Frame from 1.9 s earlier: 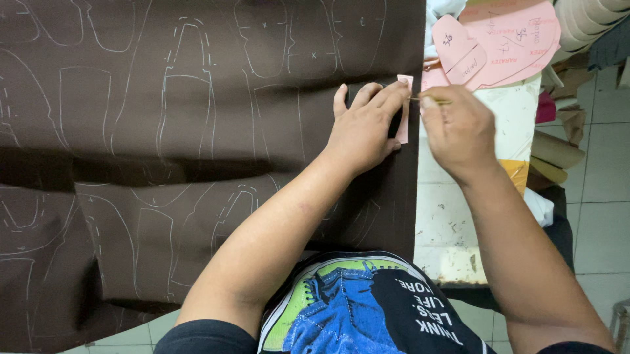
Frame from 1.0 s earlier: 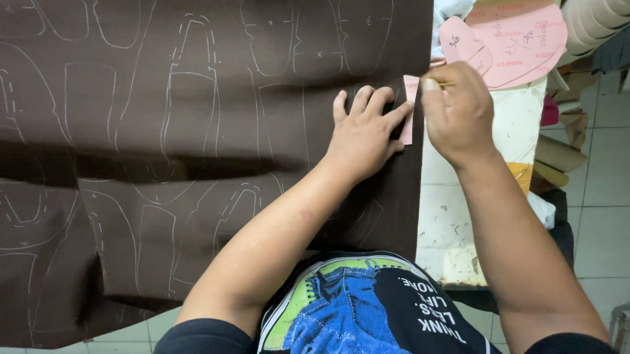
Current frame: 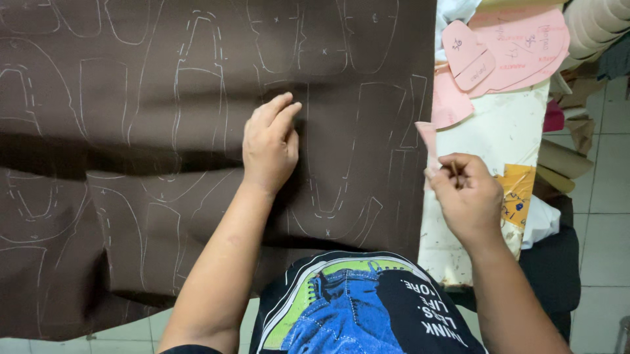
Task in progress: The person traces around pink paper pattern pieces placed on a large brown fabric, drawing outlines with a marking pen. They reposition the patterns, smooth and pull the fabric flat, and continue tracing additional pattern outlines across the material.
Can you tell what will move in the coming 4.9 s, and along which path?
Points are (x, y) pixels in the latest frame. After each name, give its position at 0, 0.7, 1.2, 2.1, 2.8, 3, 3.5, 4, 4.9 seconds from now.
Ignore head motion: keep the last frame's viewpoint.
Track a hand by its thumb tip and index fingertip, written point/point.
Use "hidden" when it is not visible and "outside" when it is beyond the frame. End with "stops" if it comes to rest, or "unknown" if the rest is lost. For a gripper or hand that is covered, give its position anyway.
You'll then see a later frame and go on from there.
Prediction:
narrow hourglass-shaped pink pattern: (430, 152) (319, 138) (316, 137) (319, 135) (318, 136) (318, 135) (319, 135) (320, 135) (323, 125)
thin marking pen: (456, 174) (331, 145) (333, 156) (333, 159) (334, 158) (333, 158) (335, 160) (338, 140) (346, 96)
left hand: (292, 125)/(298, 103) (310, 155)/(307, 125) (311, 156)/(307, 118) (302, 146)/(313, 126) (313, 157)/(313, 127) (312, 156)/(314, 125) (307, 148)/(315, 125) (318, 162)/(317, 129) (337, 155)/(320, 119)
right hand: (430, 173)/(439, 163) (324, 148)/(329, 141) (320, 171)/(321, 140) (321, 168)/(323, 140) (322, 168)/(323, 140) (322, 168)/(323, 140) (323, 169)/(323, 141) (326, 167)/(325, 143) (342, 100)/(341, 96)

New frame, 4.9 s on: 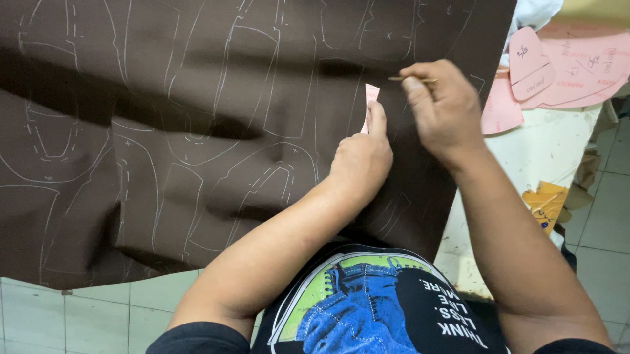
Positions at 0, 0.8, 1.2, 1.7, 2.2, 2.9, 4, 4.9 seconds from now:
narrow hourglass-shaped pink pattern: (369, 110) (370, 118) (369, 118) (369, 118) (368, 118) (372, 111) (331, 106) (331, 106)
rounded notched pink pattern marked 5/6: (530, 64) (530, 64) (530, 64) (530, 64) (530, 64) (532, 60) (397, 124) (379, 108)
thin marking pen: (413, 80) hidden hidden hidden hidden hidden (433, 132) (415, 133)
left hand: (377, 143)/(368, 103) (354, 140)/(371, 116) (356, 141)/(371, 114) (358, 142)/(369, 117) (358, 140)/(369, 115) (364, 147)/(383, 120) (339, 145)/(338, 115) (359, 143)/(356, 115)
right hand: (409, 83)/(406, 79) (453, 129)/(461, 109) (437, 141)/(447, 120) (437, 140)/(447, 120) (436, 140)/(446, 119) (522, 84)/(570, 46) (413, 136)/(417, 132) (395, 145)/(405, 121)

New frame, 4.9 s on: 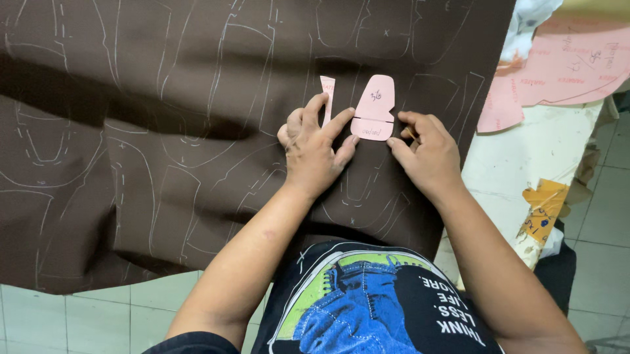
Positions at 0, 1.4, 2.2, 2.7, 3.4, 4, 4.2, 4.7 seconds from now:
narrow hourglass-shaped pink pattern: (327, 106) (329, 94) (327, 96) (327, 95) (326, 88) (332, 82) (329, 79) (333, 101)
rounded notched pink pattern marked 5/6: (375, 108) (379, 100) (382, 99) (381, 99) (378, 98) (367, 95) (365, 94) (371, 93)
thin marking pen: (411, 132) hidden hidden (422, 99) (411, 100) (406, 97) (405, 96) hidden
large brown fabric with traced outlines: (233, 124) (233, 124) (233, 124) (233, 124) (233, 124) (233, 124) (233, 124) (225, 113)
left hand: (355, 143)/(351, 115) (365, 140)/(364, 105) (363, 133)/(360, 105) (362, 134)/(358, 105) (359, 131)/(361, 105) (356, 127)/(358, 100) (357, 129)/(356, 95) (143, 2)/outside
right hand: (392, 144)/(401, 120) (393, 105)/(409, 86) (395, 112)/(416, 80) (396, 112)/(407, 78) (393, 111)/(404, 81) (381, 117)/(395, 80) stops

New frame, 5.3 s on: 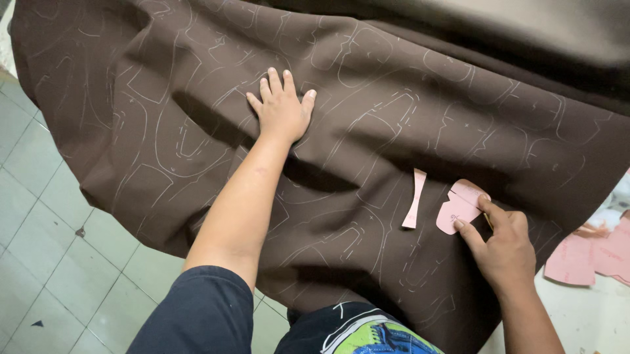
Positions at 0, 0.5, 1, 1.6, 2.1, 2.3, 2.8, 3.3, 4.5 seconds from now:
large brown fabric with traced outlines: (320, 162) (318, 168) (319, 167) (323, 161) (321, 157) (317, 162) (318, 160) (311, 161) (306, 180)
left hand: (312, 93)/(283, 72) (313, 94)/(288, 67) (312, 90)/(291, 63) (269, 27)/(281, 9) (254, 105)/(257, 89) (260, 119)/(259, 100) (260, 120)/(257, 101) (234, 163)/(234, 154) (240, 200)/(231, 171)

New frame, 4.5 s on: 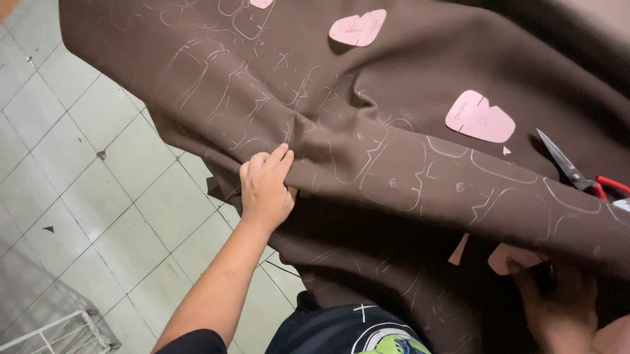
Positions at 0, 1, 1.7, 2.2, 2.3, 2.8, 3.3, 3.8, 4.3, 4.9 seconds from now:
rounded notched pink pattern marked 5/6: (514, 259) (517, 259) (506, 269) (508, 268) (507, 268) (506, 267) (505, 272) (506, 271) (510, 271) (512, 265)
large brown fabric with traced outlines: (349, 172) (366, 173) (358, 188) (360, 188) (359, 189) (357, 189) (358, 181) (357, 186) (373, 187) (398, 185)
left hand: (290, 185)/(290, 152) (311, 198)/(305, 147) (326, 196)/(314, 154) (310, 198)/(313, 160) (309, 199)/(313, 161) (316, 196)/(313, 160) (311, 197)/(312, 162) (309, 200)/(311, 161) (405, 289)/(424, 274) (497, 243)/(507, 238)
right hand: (511, 271)/(553, 256) (510, 272)/(548, 256) (526, 263)/(568, 250) (524, 261)/(563, 248) (525, 265)/(559, 255) (525, 266)/(569, 261) (528, 269)/(569, 264) (530, 268)/(557, 259) (527, 273)/(551, 274) (520, 272)/(545, 271)

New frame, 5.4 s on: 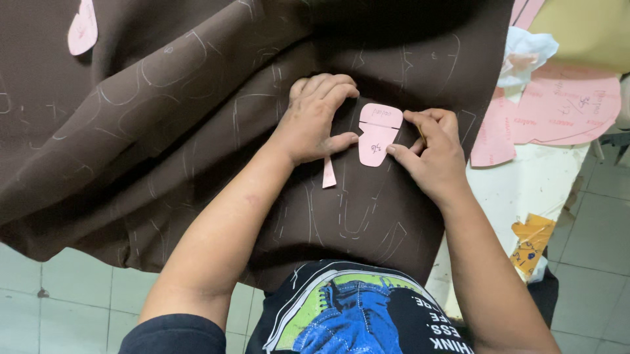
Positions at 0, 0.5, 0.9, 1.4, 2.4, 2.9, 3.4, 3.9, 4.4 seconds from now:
rounded notched pink pattern marked 5/6: (378, 134) (377, 134) (377, 132) (380, 132) (380, 132) (374, 131) (373, 119) (373, 130) (371, 130)
thin marking pen: (421, 133) (418, 129) (421, 128) (423, 129) (402, 120) (389, 114) (367, 138) (379, 122) (377, 113)
left hand: (354, 140)/(355, 94) (355, 140)/(352, 101) (356, 138)/(349, 102) (358, 138)/(353, 101) (361, 138)/(368, 128) (392, 162)/(370, 137) (386, 182)/(383, 183) (390, 172)/(383, 145) (395, 156)/(375, 127)
right hand: (391, 149)/(408, 116) (388, 150)/(407, 115) (389, 147)/(413, 117) (391, 148)/(409, 116) (389, 149)/(405, 117) (399, 113)/(394, 113) (361, 145)/(365, 142) (373, 125)/(377, 123) (371, 116)/(371, 112)

